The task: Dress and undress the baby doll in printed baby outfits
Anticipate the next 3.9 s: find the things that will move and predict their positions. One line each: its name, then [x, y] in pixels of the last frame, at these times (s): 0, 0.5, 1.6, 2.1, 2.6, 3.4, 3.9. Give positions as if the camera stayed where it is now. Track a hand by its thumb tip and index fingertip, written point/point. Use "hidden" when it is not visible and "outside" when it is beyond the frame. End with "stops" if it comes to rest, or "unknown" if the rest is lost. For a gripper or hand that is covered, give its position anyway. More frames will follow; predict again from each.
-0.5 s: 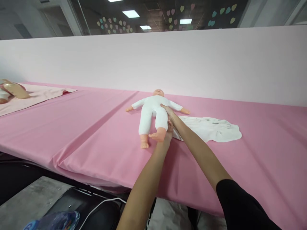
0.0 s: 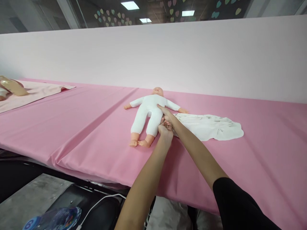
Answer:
baby doll with white body: [160, 112] [166, 115] stops
white printed baby shirt: [207, 127] [200, 128] outside hidden hidden hidden hidden

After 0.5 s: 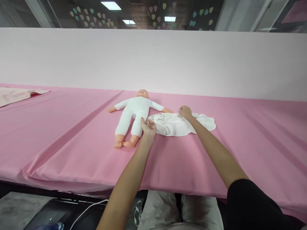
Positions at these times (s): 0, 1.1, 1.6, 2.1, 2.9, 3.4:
white printed baby shirt: [180, 125] [231, 149] hidden hidden outside outside
right hand: [179, 114]/[177, 111] [255, 133]/[236, 126] outside unknown

